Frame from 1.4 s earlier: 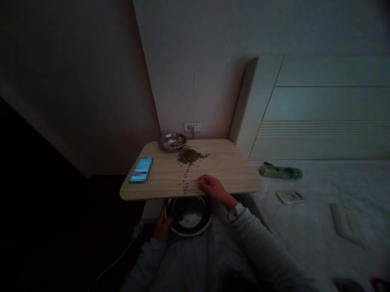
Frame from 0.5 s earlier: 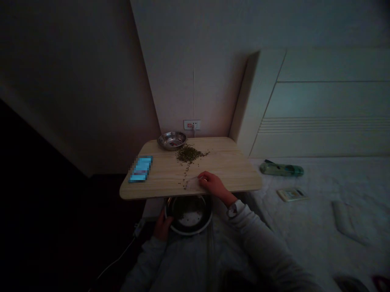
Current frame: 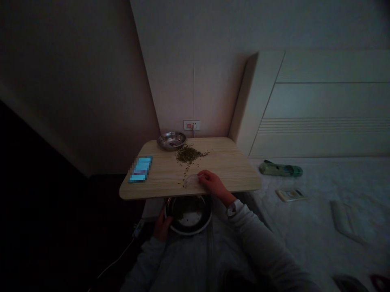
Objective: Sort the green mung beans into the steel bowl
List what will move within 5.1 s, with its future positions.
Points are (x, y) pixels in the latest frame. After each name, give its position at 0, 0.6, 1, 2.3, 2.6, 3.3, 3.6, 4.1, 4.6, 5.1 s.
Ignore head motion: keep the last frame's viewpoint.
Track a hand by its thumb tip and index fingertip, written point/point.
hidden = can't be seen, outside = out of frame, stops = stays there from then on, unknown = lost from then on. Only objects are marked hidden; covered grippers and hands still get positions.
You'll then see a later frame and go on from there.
clear plastic scraper: (192, 180) (193, 180) (192, 180) (191, 182) (190, 182) (191, 183) (190, 184) (191, 186) (195, 185) (188, 187)
right hand: (200, 178)/(197, 177) (200, 178)/(198, 176) (199, 177)/(196, 176) (198, 179)/(195, 178) (198, 178)/(195, 177) (198, 179)/(195, 178) (198, 180)/(195, 179) (197, 182)/(195, 182) (202, 184)/(201, 182) (193, 189)/(193, 185)

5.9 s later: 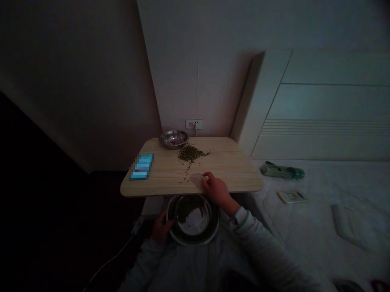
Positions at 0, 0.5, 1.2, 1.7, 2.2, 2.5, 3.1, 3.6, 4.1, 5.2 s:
clear plastic scraper: (196, 179) (201, 176) (214, 156) (221, 153) (215, 162) (215, 156) (190, 170) (184, 176) (183, 183) (197, 177)
right hand: (203, 181)/(203, 177) (207, 176)/(208, 173) (219, 155)/(218, 153) (226, 153)/(225, 152) (222, 164)/(222, 165) (222, 156)/(221, 157) (197, 169)/(194, 168) (191, 177)/(188, 175) (196, 185)/(188, 184) (206, 178)/(201, 175)

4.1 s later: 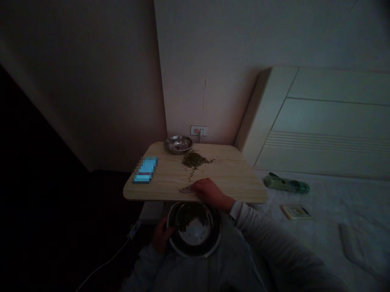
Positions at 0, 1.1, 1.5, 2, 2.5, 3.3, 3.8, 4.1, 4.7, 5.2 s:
clear plastic scraper: (186, 190) (200, 184) (197, 192) (197, 193) (198, 195) (199, 193) (199, 193) (199, 194) (201, 194) (196, 197)
right hand: (198, 192)/(190, 191) (209, 186)/(204, 182) (207, 193)/(201, 189) (207, 194)/(201, 190) (207, 196)/(202, 191) (208, 194)/(203, 190) (208, 194)/(203, 190) (208, 195)/(203, 191) (210, 195)/(205, 191) (207, 198)/(200, 194)

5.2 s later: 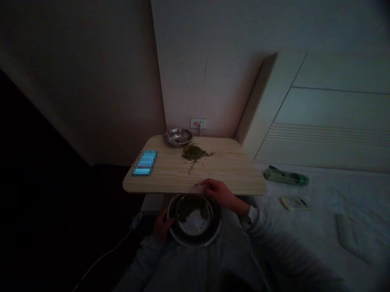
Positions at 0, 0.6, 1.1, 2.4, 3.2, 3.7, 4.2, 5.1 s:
clear plastic scraper: (196, 189) (195, 182) (207, 172) (187, 156) (192, 173) (174, 171) (174, 183) (227, 172)
green mung beans: (194, 152) (194, 152) (194, 152) (190, 155) (191, 174) (194, 174) stops
right hand: (207, 190)/(200, 186) (205, 184)/(199, 180) (214, 175)/(212, 172) (198, 159)/(191, 157) (206, 174)/(197, 172) (186, 172)/(178, 170) (187, 183)/(179, 182) (236, 175)/(233, 171)

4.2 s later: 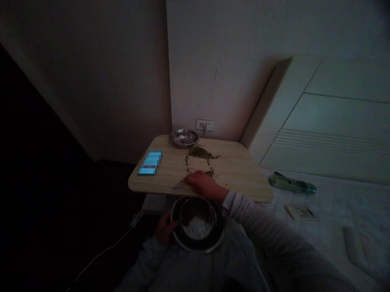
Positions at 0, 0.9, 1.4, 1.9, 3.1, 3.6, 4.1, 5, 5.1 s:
clear plastic scraper: (179, 184) (233, 177) (221, 194) (208, 188) (219, 189) (210, 185) (209, 186) (205, 188) (204, 188)
large steel bowl: (197, 223) (202, 221) (206, 220) (197, 219) stops
left hand: (177, 220)/(180, 207) (183, 214)/(185, 204) (189, 214)/(191, 206) (179, 216)/(181, 207) stops
right hand: (192, 185)/(184, 184) (243, 181)/(240, 176) (232, 200)/(225, 195) (218, 191)/(211, 186) (228, 195)/(223, 189) (220, 188)/(214, 182) (218, 189)/(213, 184) (215, 191)/(208, 187) (214, 192)/(208, 186)

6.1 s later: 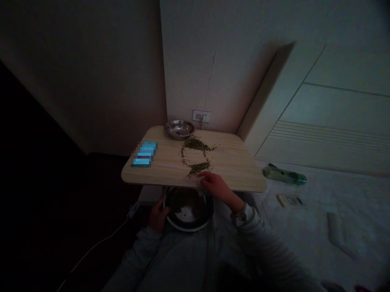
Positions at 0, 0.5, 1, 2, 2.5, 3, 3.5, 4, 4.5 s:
clear plastic scraper: (194, 181) (199, 176) (198, 177) (190, 179) (187, 189) (214, 169) (209, 165) (206, 168) (213, 175)
right hand: (203, 182)/(196, 178) (207, 178)/(201, 173) (207, 178)/(200, 173) (201, 181)/(195, 177) (197, 192)/(190, 188) (223, 171)/(218, 169) (215, 165)/(211, 163) (216, 169)/(210, 166) (223, 176)/(218, 174)

